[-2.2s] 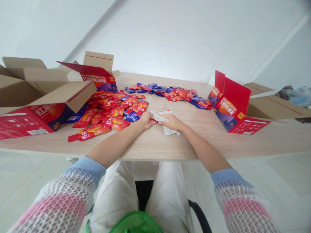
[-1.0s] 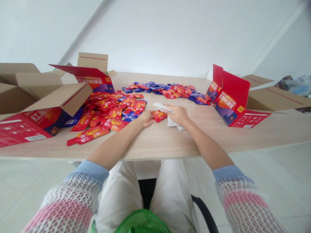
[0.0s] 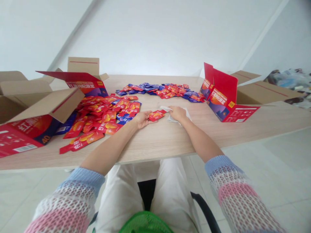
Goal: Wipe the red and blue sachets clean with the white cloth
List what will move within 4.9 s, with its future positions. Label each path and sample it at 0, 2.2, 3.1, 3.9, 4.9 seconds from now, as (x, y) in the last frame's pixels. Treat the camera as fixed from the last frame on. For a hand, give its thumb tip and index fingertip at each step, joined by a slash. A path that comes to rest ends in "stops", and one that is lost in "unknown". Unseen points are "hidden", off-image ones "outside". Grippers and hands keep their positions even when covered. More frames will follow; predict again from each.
white cloth: (171, 113) (169, 116) (160, 117) (179, 113) (164, 115)
right hand: (169, 110)/(168, 108) (165, 113)/(162, 110) (156, 118)/(151, 113) (177, 109)/(175, 105) (165, 116)/(159, 117)

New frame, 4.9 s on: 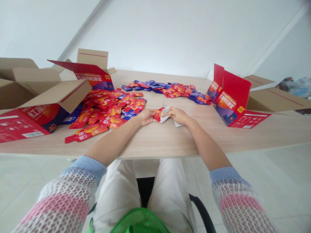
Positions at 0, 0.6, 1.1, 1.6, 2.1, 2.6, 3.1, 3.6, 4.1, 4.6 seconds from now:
white cloth: (169, 115) (184, 108) (165, 115) (167, 116) (179, 115) (164, 118) (165, 118) (180, 117) (177, 114) (180, 118)
left hand: (156, 114)/(162, 110) (156, 115)/(162, 110) (153, 111)/(159, 110) (155, 113)/(161, 111) (153, 113)/(159, 110) (153, 109)/(160, 109) (156, 113)/(162, 111) stops
right hand: (170, 115)/(163, 115) (182, 104)/(180, 98) (163, 118)/(157, 111) (165, 122)/(159, 117) (177, 113)/(175, 108) (160, 116)/(158, 111) (160, 124)/(154, 120) (175, 115)/(174, 111) (171, 107)/(171, 103) (173, 114)/(171, 112)

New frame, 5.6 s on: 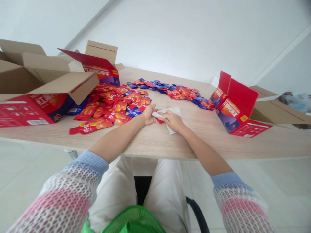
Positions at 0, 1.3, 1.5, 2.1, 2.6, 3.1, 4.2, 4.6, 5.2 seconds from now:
red sachet: (160, 120) (163, 116) (158, 119) (165, 113) (164, 115) (161, 118) (161, 118) (163, 116) (164, 115)
white cloth: (169, 118) (173, 117) (170, 119) (172, 123) (189, 115) (171, 119) (171, 118) (176, 118) (186, 115)
left hand: (157, 105)/(165, 110) (157, 107)/(163, 110) (154, 104)/(163, 109) (162, 115)/(166, 111) (160, 114)/(165, 111) (160, 109)/(166, 111) (159, 109)/(166, 111) (161, 112)/(167, 111) (160, 112)/(166, 111)
right hand: (161, 119)/(158, 113) (169, 113)/(168, 109) (160, 117)/(159, 111) (165, 127)/(159, 123) (184, 110)/(183, 106) (165, 117)/(162, 111) (166, 115)/(164, 109) (170, 115)/(170, 111) (183, 108)/(183, 106)

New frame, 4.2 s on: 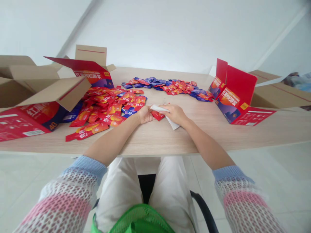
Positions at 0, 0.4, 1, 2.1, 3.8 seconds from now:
red sachet: (158, 115) (160, 113) (161, 112) (161, 113) (161, 107)
white cloth: (168, 115) (173, 113) (183, 109) (175, 113) (185, 105)
right hand: (162, 112)/(159, 106) (167, 112)/(166, 107) (179, 103)/(179, 101) (170, 110)/(170, 108) (184, 99)/(184, 101)

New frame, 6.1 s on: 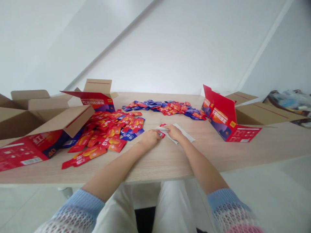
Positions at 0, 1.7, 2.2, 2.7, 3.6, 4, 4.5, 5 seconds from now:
white cloth: hidden (173, 132) (177, 131) (186, 131) (182, 128) (183, 127) (185, 125) (167, 132)
left hand: (159, 139)/(162, 141) (145, 141)/(157, 139) unknown

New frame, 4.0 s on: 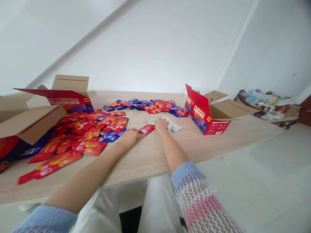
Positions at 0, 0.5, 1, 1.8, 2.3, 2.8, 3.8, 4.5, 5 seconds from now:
red sachet: (147, 130) (149, 129) (143, 133) (148, 129) (145, 132) (146, 129) (145, 135) (144, 136) hidden
white cloth: (168, 125) (169, 122) (152, 131) (161, 123) (156, 129) (168, 126) (156, 131) (151, 130) (151, 132)
right hand: (159, 122)/(157, 122) (166, 119)/(163, 113) (143, 131)/(143, 127) (157, 120)/(157, 118) (150, 127)/(153, 125) (162, 121)/(163, 119) (152, 133)/(151, 130) (146, 131)/(146, 129) (151, 135)/(147, 133)

